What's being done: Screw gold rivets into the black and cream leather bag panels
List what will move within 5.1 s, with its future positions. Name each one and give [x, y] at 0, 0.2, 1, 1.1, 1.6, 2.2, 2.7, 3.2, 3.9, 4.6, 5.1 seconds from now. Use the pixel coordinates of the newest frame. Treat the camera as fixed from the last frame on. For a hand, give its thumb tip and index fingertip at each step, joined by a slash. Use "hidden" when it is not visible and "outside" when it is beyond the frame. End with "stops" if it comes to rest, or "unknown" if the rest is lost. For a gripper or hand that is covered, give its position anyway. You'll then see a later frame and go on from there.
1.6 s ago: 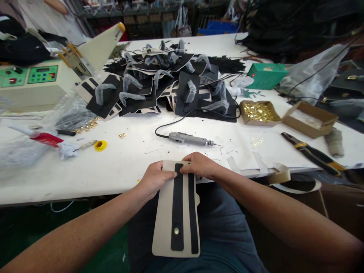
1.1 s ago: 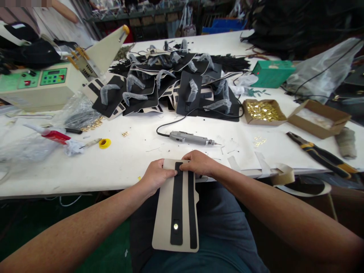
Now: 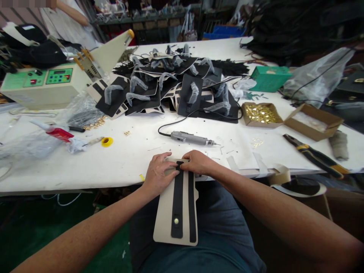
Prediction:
cream leather panel with black strips: [176, 203] [178, 203] [181, 197] [180, 197] [180, 200] [179, 202] stops
right hand: [183, 166]/[184, 168] [184, 167]/[185, 168] [252, 150]/[250, 152] [263, 151]/[262, 151] [256, 151]/[255, 153] [253, 149]/[253, 152] [251, 148]/[255, 153] [248, 148]/[252, 150] [183, 169]/[183, 172] [179, 169]/[178, 172] [181, 168]/[180, 169]

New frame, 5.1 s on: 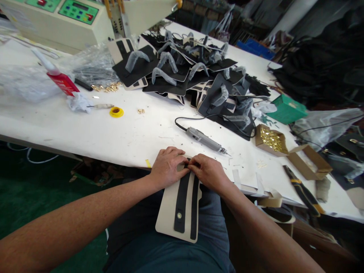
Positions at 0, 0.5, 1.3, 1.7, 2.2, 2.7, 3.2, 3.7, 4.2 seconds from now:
grey electric screwdriver: [206, 140] [206, 140] [205, 134] [241, 134] [227, 143] [223, 147] [227, 150] [227, 151] [239, 160]
right hand: [191, 166]/[190, 167] [191, 165]/[191, 167] [205, 139]/[205, 136] [221, 135]/[219, 141] [198, 148]/[200, 156] [192, 153]/[197, 151] [199, 153]/[203, 154] [197, 155]/[203, 154] [206, 159]/[212, 158]

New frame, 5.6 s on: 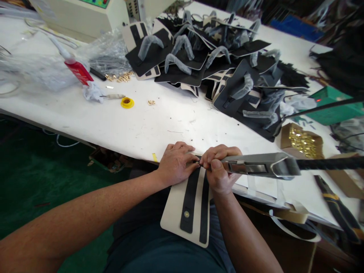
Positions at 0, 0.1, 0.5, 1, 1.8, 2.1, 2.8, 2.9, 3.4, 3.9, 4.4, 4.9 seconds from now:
cream leather panel with black strips: [188, 199] [187, 199] [186, 199] [188, 197] [191, 198] [200, 190] [200, 182] [199, 182] [197, 181] stops
grey electric screwdriver: [255, 165] [251, 161] [248, 151] [216, 136] [220, 147] stops
left hand: [199, 164]/[197, 161] [198, 164]/[197, 161] [198, 165]/[198, 161] [197, 164]/[198, 149] [198, 165]/[197, 161] [201, 166]/[200, 165] [197, 166]/[200, 169] [197, 167]/[199, 169] stops
right hand: [211, 159]/[218, 159] [211, 159]/[217, 158] [213, 154]/[217, 155] [216, 142]/[220, 138] [206, 165]/[208, 162] [213, 170]/[211, 170] [202, 162]/[202, 164] [202, 163]/[202, 163] [201, 162]/[200, 164] [200, 160]/[199, 162] [209, 167]/[209, 167] [206, 165]/[204, 168]

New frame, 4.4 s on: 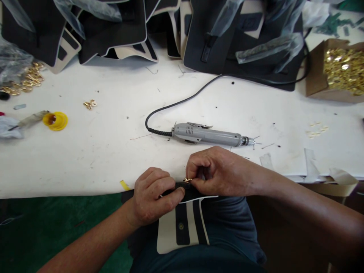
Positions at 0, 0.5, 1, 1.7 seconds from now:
gold rivet fitting: [187, 180] [182, 182] [178, 177] [181, 180]
right hand: [199, 183]/[197, 186] [193, 184]/[190, 188] [183, 178]/[183, 180] [186, 178]/[180, 184]

